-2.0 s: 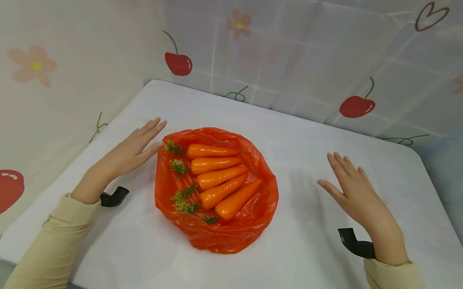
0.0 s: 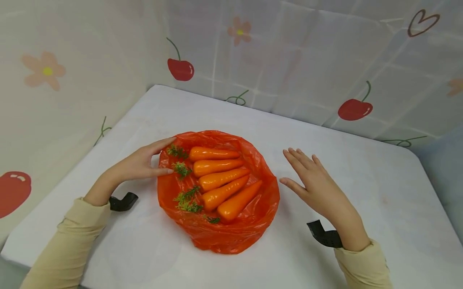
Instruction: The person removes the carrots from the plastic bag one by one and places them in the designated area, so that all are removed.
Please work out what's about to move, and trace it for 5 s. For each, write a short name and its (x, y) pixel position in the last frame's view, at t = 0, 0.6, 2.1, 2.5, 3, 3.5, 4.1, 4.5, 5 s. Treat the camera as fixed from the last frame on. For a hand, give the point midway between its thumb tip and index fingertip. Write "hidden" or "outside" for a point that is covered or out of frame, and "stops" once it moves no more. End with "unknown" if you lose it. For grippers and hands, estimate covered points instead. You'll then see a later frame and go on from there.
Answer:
orange carrot with green top: (238, 202) (238, 202) (238, 202) (239, 200) (240, 202) (241, 203) (238, 203) (240, 201) (251, 188)
right hand: (284, 166) (272, 173) (255, 189) (257, 188) (261, 192) (265, 189) (264, 187) (267, 183) (279, 173)

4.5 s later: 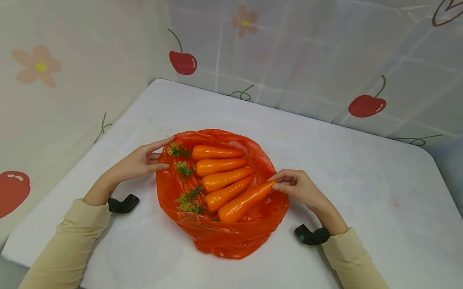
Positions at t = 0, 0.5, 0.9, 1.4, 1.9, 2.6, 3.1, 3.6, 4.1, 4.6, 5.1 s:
orange carrot with green top: (244, 204) (256, 191) (274, 167) (299, 148) (302, 152) stops
right hand: (273, 184) (286, 174) (305, 161) (328, 155) (333, 158) (333, 160) (332, 160) (334, 159) (335, 158) (338, 158) (348, 150)

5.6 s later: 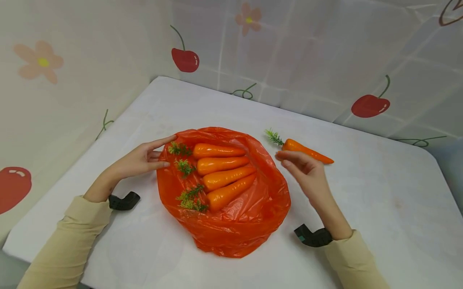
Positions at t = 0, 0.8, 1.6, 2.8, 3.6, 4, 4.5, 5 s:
orange carrot with green top: (229, 193) (229, 193) (232, 196) (260, 173) (306, 154) (311, 155) (307, 162) (303, 164)
right hand: (284, 159) (250, 182) (253, 190) (284, 169) (330, 161) (336, 163) (332, 168) (329, 168)

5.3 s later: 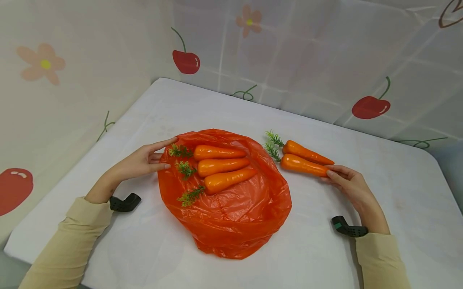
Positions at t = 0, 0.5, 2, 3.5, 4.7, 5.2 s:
right hand: (328, 170) (326, 170) (338, 158) (250, 172) (247, 179) (253, 179)

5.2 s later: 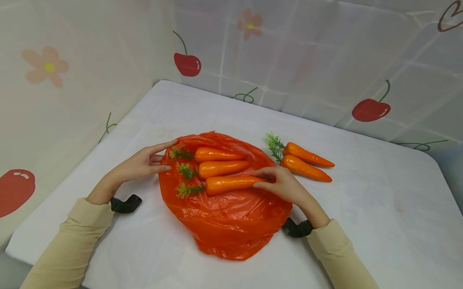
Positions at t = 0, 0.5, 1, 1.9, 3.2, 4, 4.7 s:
orange carrot with green top: (231, 184) (234, 183) (246, 177) (304, 168) (304, 182) (301, 179) (302, 178)
right hand: (253, 181) (260, 177) (273, 169) (333, 175) (330, 189) (327, 184) (329, 182)

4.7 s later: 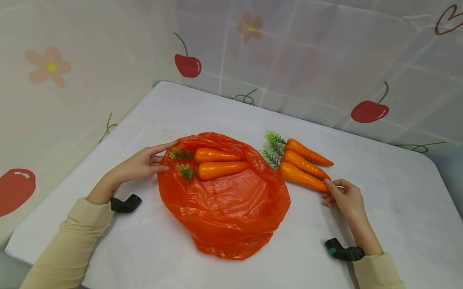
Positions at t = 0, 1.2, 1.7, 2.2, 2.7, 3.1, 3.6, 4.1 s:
orange carrot with green top: (221, 169) (221, 169) (221, 169) (220, 170) (217, 175) (217, 174) (222, 174) (242, 176)
right hand: (328, 182) (330, 161) (251, 163) (243, 168) (238, 175) (238, 175) (248, 173) (271, 173)

